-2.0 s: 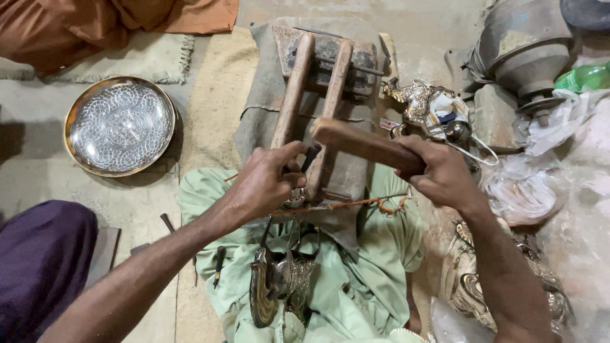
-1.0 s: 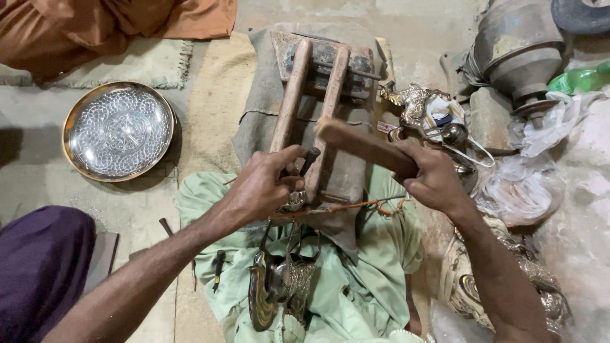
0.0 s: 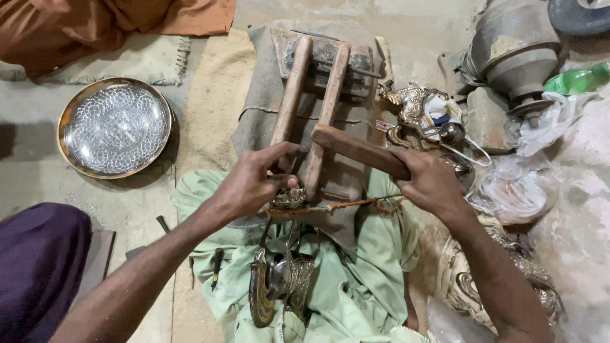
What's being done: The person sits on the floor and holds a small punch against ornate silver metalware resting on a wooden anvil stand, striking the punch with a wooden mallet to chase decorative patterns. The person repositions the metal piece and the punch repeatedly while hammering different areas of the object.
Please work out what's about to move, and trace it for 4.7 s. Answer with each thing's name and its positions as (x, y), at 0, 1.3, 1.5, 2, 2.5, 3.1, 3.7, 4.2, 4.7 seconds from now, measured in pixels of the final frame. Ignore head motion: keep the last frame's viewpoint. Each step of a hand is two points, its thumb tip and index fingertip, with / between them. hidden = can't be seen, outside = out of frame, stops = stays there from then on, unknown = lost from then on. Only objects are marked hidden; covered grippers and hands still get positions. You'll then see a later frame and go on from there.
wooden mallet stick: (367, 154) (369, 139) (359, 150) (359, 150) (370, 146) (366, 156) (383, 145) (363, 132) (368, 132)
right hand: (394, 180)/(391, 146) (393, 162)/(395, 136) (394, 163)/(391, 137) (395, 172)/(388, 142) (400, 173)/(398, 145) (409, 182)/(397, 148) (405, 163)/(398, 128) (391, 146)/(384, 116) (391, 144)/(383, 117)

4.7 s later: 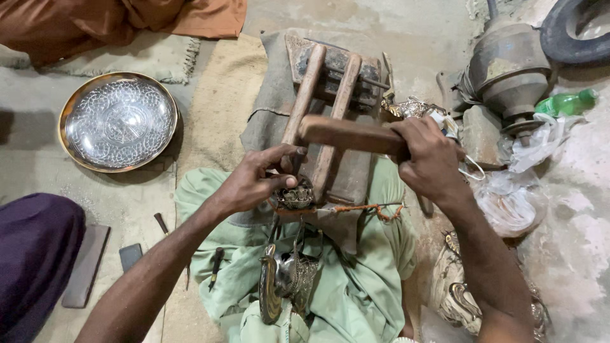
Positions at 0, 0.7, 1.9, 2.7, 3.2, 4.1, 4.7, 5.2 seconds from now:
wooden mallet stick: (376, 139) (385, 147) (374, 123) (370, 127) (362, 134) (324, 253) (363, 238) (378, 165)
small dark metal punch: (296, 165) (296, 164) (286, 166) (279, 162) (276, 161) (294, 221) (270, 161) (314, 165)
left hand: (294, 184)/(302, 151) (293, 183)/(299, 154) (288, 180)/(296, 153) (287, 175)/(291, 146) (287, 175)/(292, 151) (320, 243)/(313, 219) (282, 178)/(274, 154) (305, 179)/(320, 155)
right hand: (398, 152)/(392, 126) (404, 161)/(394, 126) (390, 129)/(378, 100) (394, 144)/(374, 109) (393, 149)/(369, 119) (321, 288)/(306, 256) (347, 255)/(349, 242) (377, 203)/(392, 172)

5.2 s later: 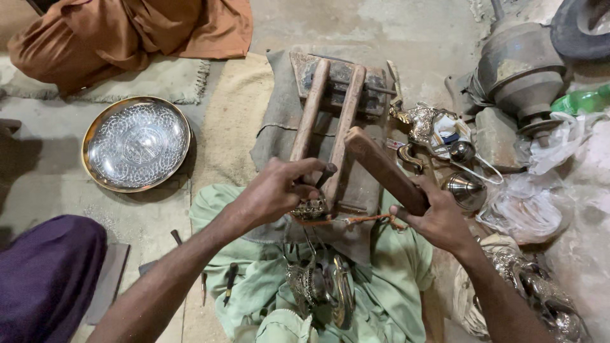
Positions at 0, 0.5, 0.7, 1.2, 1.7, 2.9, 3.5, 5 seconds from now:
wooden mallet stick: (389, 174) (396, 160) (392, 160) (402, 153) (402, 152) (391, 170) (386, 157) (399, 141)
small dark metal punch: (324, 178) (322, 178) (322, 177) (321, 176) (321, 178) (321, 181) (313, 179) (308, 182)
left hand: (316, 193)/(329, 169) (315, 193)/(323, 168) (312, 191)/(322, 168) (312, 191)/(322, 167) (314, 193)/(321, 169) (314, 195)/(324, 172) (304, 194)/(312, 170) (303, 197)/(313, 172)
right hand: (390, 213)/(404, 181) (406, 195)/(411, 163) (411, 195)/(410, 160) (406, 189)/(412, 163) (407, 188)/(416, 158) (421, 199)/(418, 166) (417, 168)/(412, 142) (410, 159)/(420, 136)

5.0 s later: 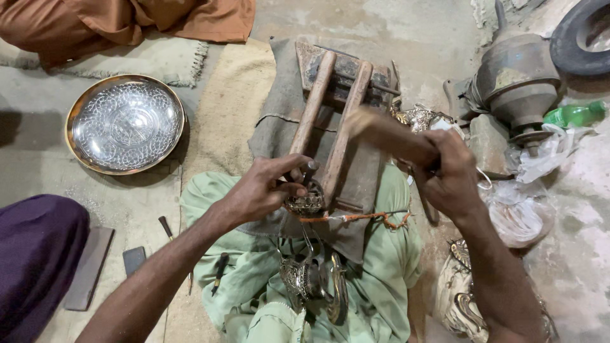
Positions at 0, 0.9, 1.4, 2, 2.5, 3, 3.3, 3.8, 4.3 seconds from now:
wooden mallet stick: (400, 141) (400, 157) (386, 157) (360, 99) (378, 70) (371, 96) (398, 139) (389, 144) (368, 186)
small dark metal punch: (308, 176) (307, 176) (297, 173) (293, 169) (292, 170) (294, 170) (297, 173) (290, 175) (251, 176)
left hand: (302, 191)/(313, 167) (305, 192)/(313, 166) (297, 190)/(302, 161) (296, 186)/(297, 158) (294, 187)/(295, 161) (295, 189)/(297, 161) (295, 189)/(299, 161) (291, 187)/(300, 156) (263, 192)/(262, 174)
right hand: (410, 160)/(422, 138) (418, 162)/(413, 139) (419, 174)/(409, 141) (398, 131)/(385, 104) (397, 132)/(395, 105) (404, 140)/(395, 111) (419, 147)/(399, 117) (411, 155)/(394, 127) (383, 229)/(377, 199)

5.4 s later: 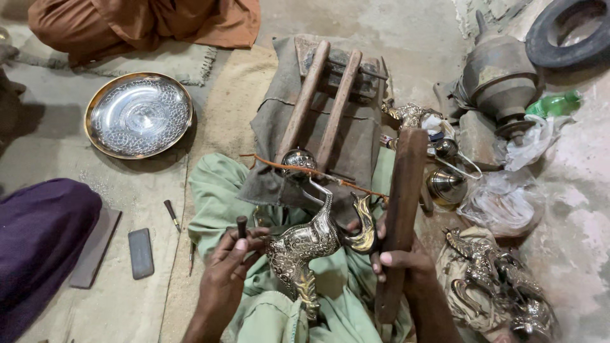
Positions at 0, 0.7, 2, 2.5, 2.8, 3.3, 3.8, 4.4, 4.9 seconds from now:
wooden mallet stick: (401, 224) (336, 223) (419, 177) (417, 155) (424, 163) (405, 134) (397, 120) (381, 90) (418, 87)
small dark metal punch: (242, 232) (235, 199) (241, 172) (252, 184) (238, 173) (331, 123) (340, 125) stops
ornate silver horse figurine on a ball: (307, 238) (290, 211) (295, 201) (305, 204) stops
orange cord: (324, 176) (324, 176) (332, 178) (339, 173) (337, 179) (350, 164) stops
left hand: (242, 240)/(253, 240) (237, 207)/(247, 203) (241, 180)/(248, 178) (251, 194)/(258, 191) (244, 184)/(245, 173) (335, 136)/(336, 113) (337, 135)/(342, 113) (328, 138)/(338, 113) (320, 145)/(339, 118)
right hand: (386, 258)/(381, 231) (333, 260)/(323, 230) (396, 172)/(399, 173) (401, 160)/(411, 145) (405, 175)/(415, 162) (409, 165)/(426, 149) (414, 146)/(426, 131) (390, 129)/(394, 108) (399, 126)/(411, 121)

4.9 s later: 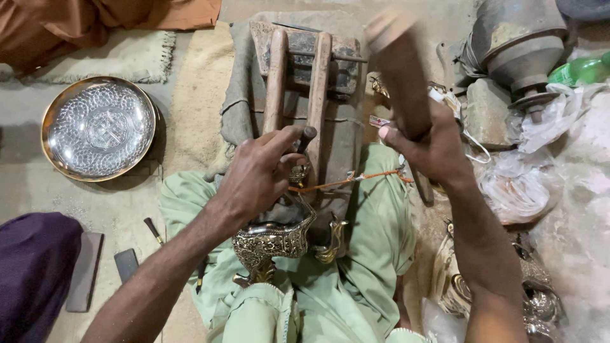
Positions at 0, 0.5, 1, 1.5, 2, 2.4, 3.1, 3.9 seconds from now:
wooden mallet stick: (404, 81) (395, 102) (379, 125) (390, 130) (399, 133) (384, 130) (375, 116) (387, 123)
small dark metal punch: (304, 142) (304, 144) (305, 145) (305, 147) (305, 150) (292, 145) (296, 146) (296, 150)
right hand: (382, 132)/(396, 123) (403, 136)/(412, 122) (413, 153)/(418, 134) (427, 162)/(422, 138) (425, 172)/(422, 147) (402, 165)/(413, 138) (406, 133)/(411, 109) (418, 129)/(418, 107)

